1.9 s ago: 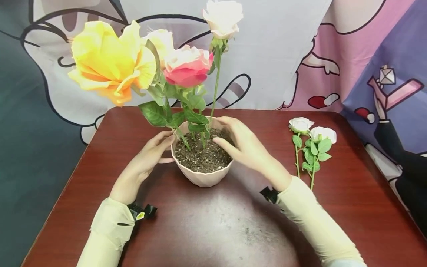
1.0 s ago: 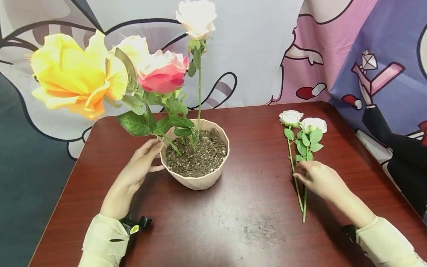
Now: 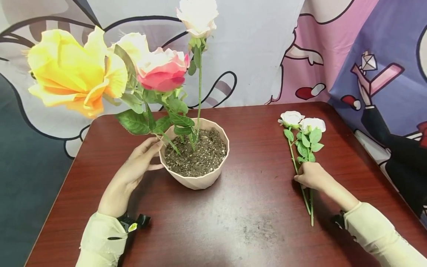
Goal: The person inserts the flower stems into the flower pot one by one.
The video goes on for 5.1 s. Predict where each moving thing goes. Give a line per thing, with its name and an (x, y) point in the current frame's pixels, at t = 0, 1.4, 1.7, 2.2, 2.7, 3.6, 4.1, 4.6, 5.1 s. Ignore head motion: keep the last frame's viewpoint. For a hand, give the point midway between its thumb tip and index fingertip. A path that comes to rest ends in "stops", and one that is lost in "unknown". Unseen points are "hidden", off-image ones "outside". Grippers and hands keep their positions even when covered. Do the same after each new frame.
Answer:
white rose with green stem: (294, 159) (291, 150) (294, 106) (318, 60) (288, 68) (227, 76) (220, 82) (228, 82) (235, 79)
right hand: (300, 182) (293, 169) (286, 143) (273, 106) (245, 115) (216, 127) (214, 132) (214, 130) (218, 131)

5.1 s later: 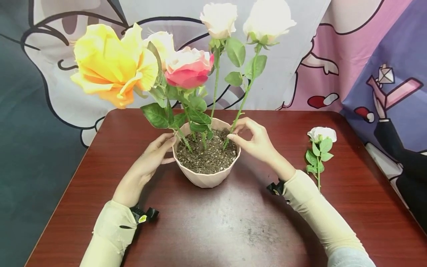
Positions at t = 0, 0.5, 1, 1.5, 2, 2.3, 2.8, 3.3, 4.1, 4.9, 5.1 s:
white rose with green stem: (319, 171) (319, 171) (319, 171) (319, 171) (319, 171) (320, 174) (324, 176) (323, 159) (316, 87) (255, 77) (248, 82)
right hand: (231, 132) (257, 129) (301, 138) (326, 157) (320, 184) (318, 189) (321, 191) (325, 176) (299, 120) (233, 114) (228, 120)

